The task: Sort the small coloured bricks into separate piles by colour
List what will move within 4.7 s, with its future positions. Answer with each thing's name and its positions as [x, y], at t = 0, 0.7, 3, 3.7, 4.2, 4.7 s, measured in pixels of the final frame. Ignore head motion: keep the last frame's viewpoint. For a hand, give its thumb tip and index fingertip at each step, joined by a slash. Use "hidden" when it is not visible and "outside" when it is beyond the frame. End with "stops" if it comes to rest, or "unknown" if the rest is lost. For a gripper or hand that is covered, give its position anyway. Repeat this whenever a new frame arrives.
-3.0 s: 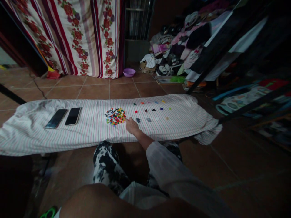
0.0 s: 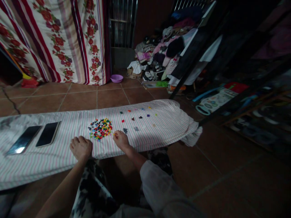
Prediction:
small yellow brick: [114, 134] [115, 136] [155, 108] [152, 107] [151, 107] [149, 108]
right hand: [115, 136]/[114, 136] [115, 137]/[114, 138] [156, 109]/[154, 109] [153, 109]/[150, 108] [152, 108]/[149, 108] [132, 116]/[129, 116]

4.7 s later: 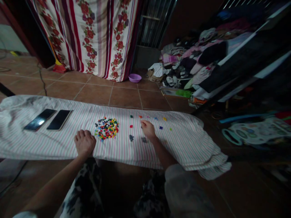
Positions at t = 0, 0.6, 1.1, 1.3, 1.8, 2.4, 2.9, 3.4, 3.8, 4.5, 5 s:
small pink brick: hidden hidden hidden hidden hidden [117, 136] [117, 135] [122, 130] [147, 120] [148, 117] [148, 117]
right hand: [143, 123]/[139, 122] [119, 136]/[116, 133] [118, 136]/[116, 135] [118, 136]/[115, 135] [114, 138]/[114, 135] [116, 138]/[114, 136] [116, 138]/[114, 134] [123, 133]/[120, 130] [147, 122]/[143, 120] [150, 119]/[148, 116] [148, 117]/[146, 117]

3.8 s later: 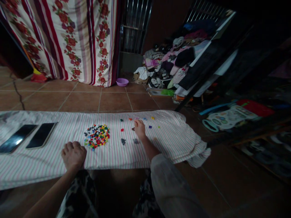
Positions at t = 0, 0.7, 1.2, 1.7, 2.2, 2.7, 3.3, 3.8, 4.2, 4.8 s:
right hand: [136, 123]/[133, 122] [139, 120]/[138, 118] [137, 119]/[136, 119] [138, 119]/[136, 117] [125, 124]/[122, 122] [107, 144]/[104, 139] [105, 144]/[105, 141] [108, 143]/[105, 141] stops

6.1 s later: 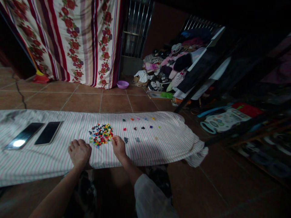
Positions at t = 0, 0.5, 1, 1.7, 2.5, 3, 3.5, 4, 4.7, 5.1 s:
small orange brick: [112, 137] [121, 130] [129, 123] [134, 119] [133, 119] [132, 119] [132, 119] hidden hidden hidden
small red brick: hidden hidden hidden hidden hidden hidden hidden [111, 137] [112, 135] [119, 129]

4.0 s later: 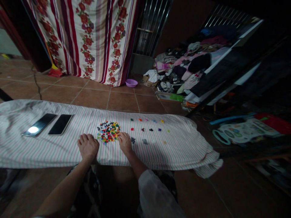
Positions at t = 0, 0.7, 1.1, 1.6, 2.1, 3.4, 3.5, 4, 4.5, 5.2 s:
small red brick: [118, 136] [120, 134] [127, 129] [135, 129] [132, 128] [133, 129] [133, 129] hidden hidden hidden
right hand: [119, 137]/[117, 136] [120, 136]/[119, 135] [128, 131]/[125, 129] [136, 132]/[134, 128] [133, 130]/[130, 127] [106, 130]/[101, 129] [110, 126]/[106, 124] [105, 125]/[102, 125] [107, 138]/[103, 137] [118, 137]/[116, 132]

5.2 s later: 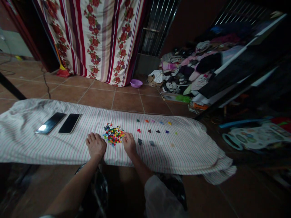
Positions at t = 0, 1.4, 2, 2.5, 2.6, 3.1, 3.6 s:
small red brick: hidden hidden [123, 133] [134, 129] [138, 129] stops
left hand: [101, 138]/[97, 137] [113, 141]/[109, 133] stops
right hand: [125, 138]/[122, 133] [124, 134]/[121, 132] [125, 135]/[122, 134] [135, 131]/[133, 128] [139, 130]/[137, 128] [141, 133]/[139, 131] [140, 132]/[138, 128]

